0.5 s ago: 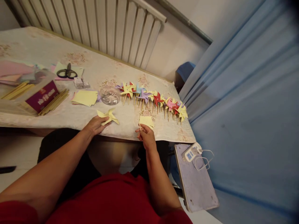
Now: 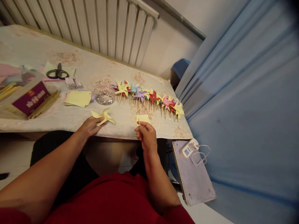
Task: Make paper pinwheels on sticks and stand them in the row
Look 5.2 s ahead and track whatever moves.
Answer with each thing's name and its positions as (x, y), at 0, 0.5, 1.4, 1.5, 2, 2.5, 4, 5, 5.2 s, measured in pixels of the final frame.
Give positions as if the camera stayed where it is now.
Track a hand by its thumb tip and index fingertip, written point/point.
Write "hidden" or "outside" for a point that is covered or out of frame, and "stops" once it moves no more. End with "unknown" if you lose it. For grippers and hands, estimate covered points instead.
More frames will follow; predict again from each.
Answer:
yellow paper pinwheel: (104, 116) (104, 117) (104, 117) (104, 116) (104, 117) (104, 117) (119, 105) stops
thin wooden stick: (139, 126) (140, 126) (140, 127) (139, 127) (140, 127) (140, 127) (132, 103) (131, 106) (129, 107)
left hand: (105, 119)/(103, 115) (106, 119)/(103, 115) (106, 119)/(104, 114) (106, 119)/(104, 114) (106, 119)/(103, 115) (106, 119)/(104, 114) (120, 106)/(119, 106) stops
right hand: (139, 126)/(138, 124) (140, 124)/(140, 128) (140, 126)/(140, 129) (140, 126)/(140, 129) (140, 126)/(139, 127) (140, 126)/(140, 128) (132, 103)/(132, 105) (131, 105)/(131, 106) (128, 106)/(129, 105)

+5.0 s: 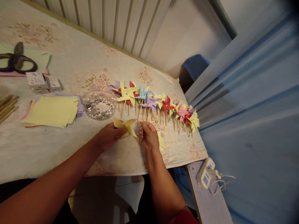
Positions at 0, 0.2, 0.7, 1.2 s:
yellow paper pinwheel: (126, 126) (126, 127) (123, 130) (118, 138)
thin wooden stick: (142, 124) (140, 126) (137, 136) (127, 147)
left hand: (129, 129)/(127, 126) (127, 130)/(126, 127) (125, 135)/(122, 133) (119, 142)/(117, 138)
right hand: (142, 123)/(142, 123) (140, 126)/(139, 123) (136, 134)/(138, 132) (126, 143)/(128, 145)

